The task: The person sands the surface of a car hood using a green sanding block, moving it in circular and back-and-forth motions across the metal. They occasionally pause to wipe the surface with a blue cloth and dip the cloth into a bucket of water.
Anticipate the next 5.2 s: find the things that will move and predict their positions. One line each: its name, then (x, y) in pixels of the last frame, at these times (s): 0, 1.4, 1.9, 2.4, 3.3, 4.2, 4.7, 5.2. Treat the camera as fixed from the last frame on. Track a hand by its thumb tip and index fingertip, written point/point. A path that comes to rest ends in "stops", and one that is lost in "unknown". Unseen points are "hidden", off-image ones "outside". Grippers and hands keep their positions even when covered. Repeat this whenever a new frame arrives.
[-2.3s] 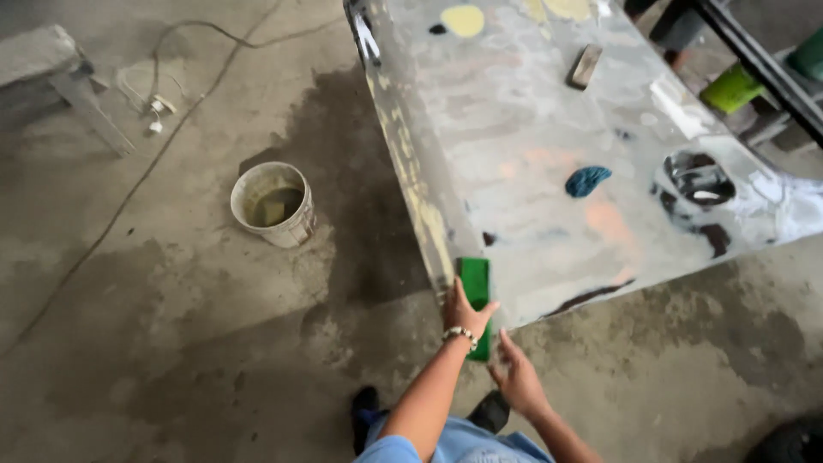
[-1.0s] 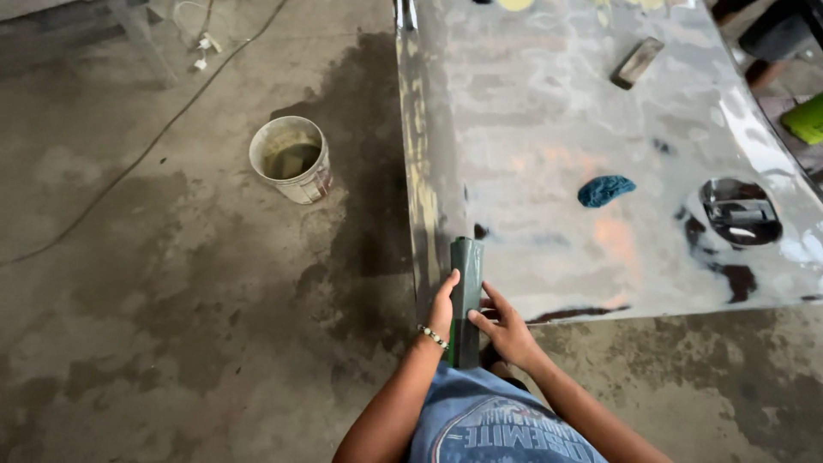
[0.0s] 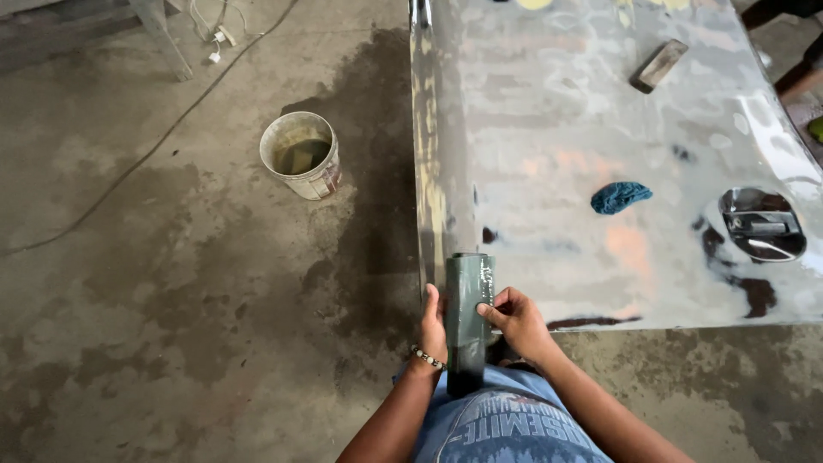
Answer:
green sanding block: (467, 322) (458, 324) (447, 291) (435, 255) (451, 290) (427, 310) (420, 309) (419, 305)
blue cloth: (620, 197) (620, 197) (620, 197) (620, 197) (604, 200) (457, 230) (454, 229) (459, 242)
left hand: (429, 287)/(466, 288) (440, 287)/(469, 292) (467, 275)/(446, 262) (460, 242)/(436, 222) (471, 292)/(454, 265) (432, 289)/(410, 283) (415, 291)/(406, 288) (409, 283)/(403, 280)
right hand: (482, 307)/(491, 311) (478, 320)/(476, 310) (492, 330)/(492, 311) (509, 331)/(517, 303) (600, 204)/(636, 197) (454, 250)/(446, 230) (447, 244)/(449, 218) (440, 270)/(436, 252)

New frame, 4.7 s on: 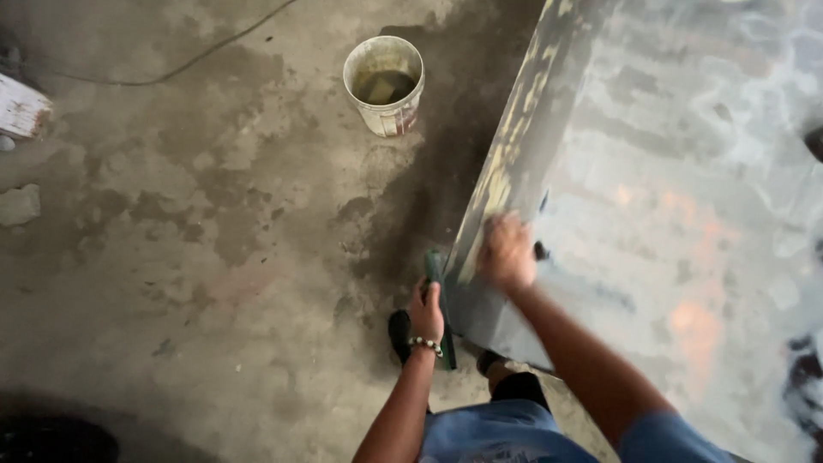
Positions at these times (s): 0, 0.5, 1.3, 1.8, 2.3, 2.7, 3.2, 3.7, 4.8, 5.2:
green sanding block: (440, 310) (440, 306) (471, 309) (483, 236) (522, 220) (558, 206) (557, 265) (534, 260) (386, 280) (403, 289)
blue cloth: (499, 242) (500, 261) (544, 315) (544, 269) (603, 163) (596, 202) (628, 191) (612, 211) (454, 288) (616, 274)
left hand: (438, 290)/(431, 282) (434, 280)/(429, 273) (493, 304)/(464, 278) (552, 219)/(543, 216) (600, 195)/(600, 185) (608, 194)/(617, 179) (582, 209)/(596, 223) (537, 209)/(549, 231) (383, 244)/(388, 254) (408, 257)/(403, 271)
right hand: (488, 247)/(497, 217) (473, 274)/(472, 252) (524, 310)/(519, 290) (539, 204)/(533, 225) (635, 109)/(588, 135) (561, 207)/(577, 155) (625, 185)/(636, 147) (607, 206)/(624, 184) (476, 275)/(466, 256) (600, 267)/(633, 249)

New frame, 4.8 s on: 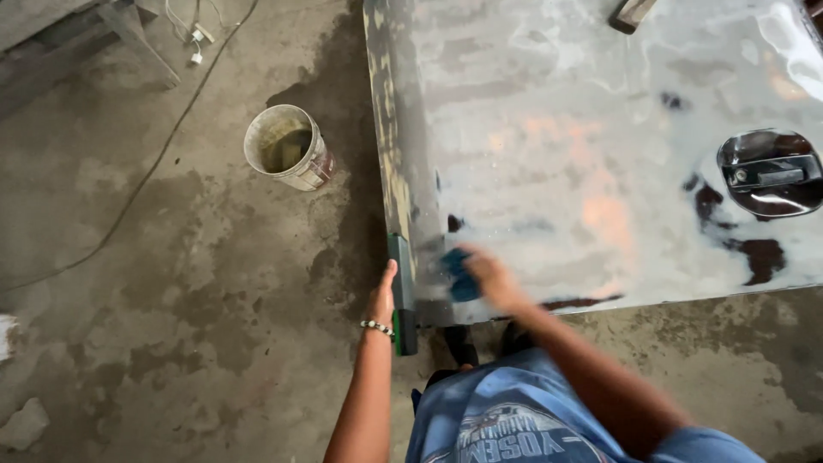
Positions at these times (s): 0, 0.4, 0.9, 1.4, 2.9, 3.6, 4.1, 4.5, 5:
green sanding block: (403, 295) (419, 299) (401, 307) (413, 271) (396, 316) (391, 338) (386, 339) (387, 287) (388, 207)
blue cloth: (460, 274) (585, 228) (440, 268) (440, 251) (424, 195) (441, 267) (466, 287) (447, 267) (437, 212)
left hand: (392, 263)/(398, 273) (416, 269)/(415, 285) (383, 274)/(396, 271) (405, 242)/(413, 244) (378, 286)/(396, 289) (364, 309)/(380, 306) (364, 307)/(386, 307) (373, 250)/(390, 256) (383, 174)/(398, 192)
right hand: (476, 268)/(463, 255) (574, 231)/(596, 209) (450, 274)/(439, 259) (428, 275)/(424, 258) (424, 218)/(414, 203) (456, 268)/(443, 261) (456, 309)/(462, 283) (434, 287)/(434, 263) (420, 238)/(425, 214)

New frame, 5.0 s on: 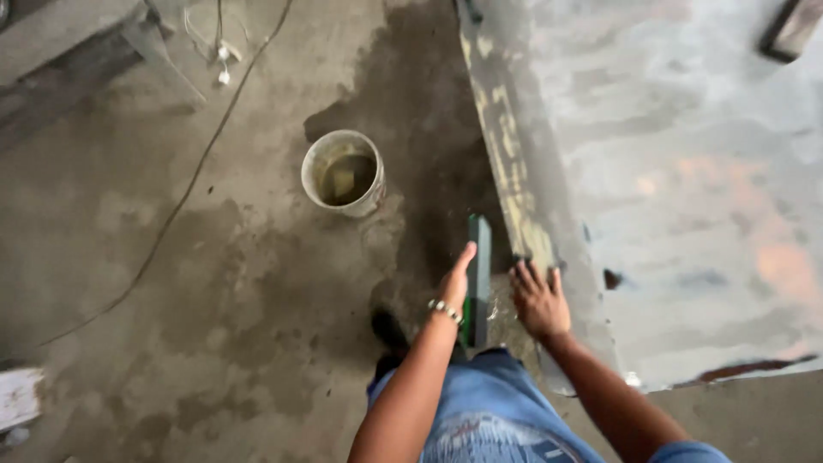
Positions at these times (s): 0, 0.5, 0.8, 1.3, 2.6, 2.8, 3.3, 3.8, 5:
green sanding block: (477, 280) (401, 275) (303, 279) hidden (487, 266) (511, 277) (510, 228) (509, 223) (516, 220)
blue cloth: (527, 271) (432, 244) (320, 257) hidden (503, 282) (561, 304) (572, 339) (579, 327) (562, 253)
left hand: (470, 248)/(478, 255) (397, 241)/(416, 249) (292, 249)/(305, 256) (279, 224)/(270, 218) (509, 251)/(502, 247) (544, 271)/(527, 271) (533, 251)/(541, 213) (535, 247)/(542, 209) (541, 243)/(546, 201)
right hand: (514, 304)/(513, 274) (436, 245)/(430, 230) (309, 254)/(319, 249) (285, 245)/(294, 225) (523, 284)/(530, 264) (577, 312)/(587, 297) (552, 335)/(589, 336) (559, 336)/(587, 322) (529, 260)/(564, 249)

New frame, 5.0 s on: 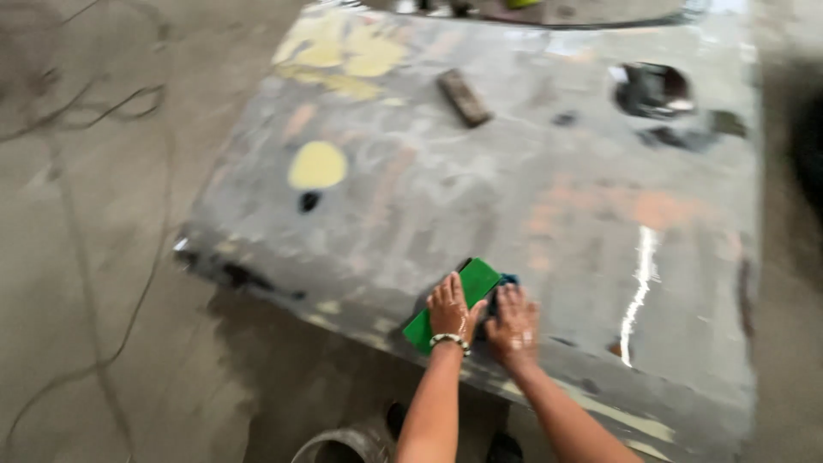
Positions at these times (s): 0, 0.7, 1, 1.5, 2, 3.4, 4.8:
green sanding block: (451, 305) (334, 277) (307, 266) (292, 238) (287, 209) (224, 190) (267, 106)
blue cloth: (505, 291) (379, 249) (345, 234) hidden hidden (249, 198) (273, 122)
left hand: (485, 299)/(453, 270) (357, 269)/(325, 249) (331, 258)/(299, 242) (311, 234)/(288, 217) (306, 218)/(296, 193) (223, 203)/(242, 175) (277, 102)/(288, 98)
right hand: (493, 320)/(503, 287) (374, 286)/(372, 253) (344, 275)/(339, 243) (330, 253)/(325, 235) (309, 230)/(307, 209) (228, 203)/(248, 192) (262, 123)/(277, 122)

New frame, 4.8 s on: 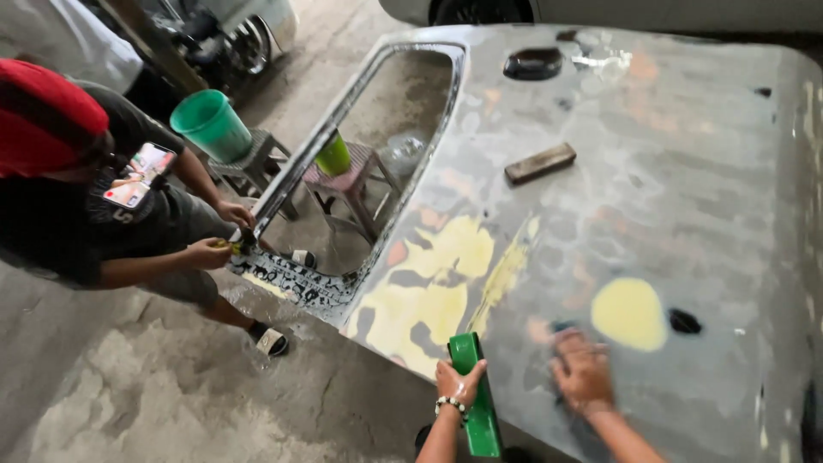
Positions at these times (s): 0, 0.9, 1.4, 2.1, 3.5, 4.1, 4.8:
green sanding block: (475, 395) (474, 402) (493, 392) (622, 387) (583, 403) (657, 400) (691, 423)
blue cloth: (566, 337) (484, 360) (604, 366) (561, 363) (527, 390) (526, 390) (573, 401)
left hand: (485, 369)/(456, 372) (480, 372)/(460, 372) (496, 356)/(469, 361) (625, 364)/(587, 353) (531, 430)/(534, 385) (525, 417)/(535, 389) (557, 438)/(567, 390)
right hand: (553, 363)/(559, 338) (488, 398)/(479, 371) (566, 362)/(589, 345) (604, 401)/(644, 354) (580, 421)/(575, 385) (631, 411)/(651, 381) (652, 437)/(666, 403)

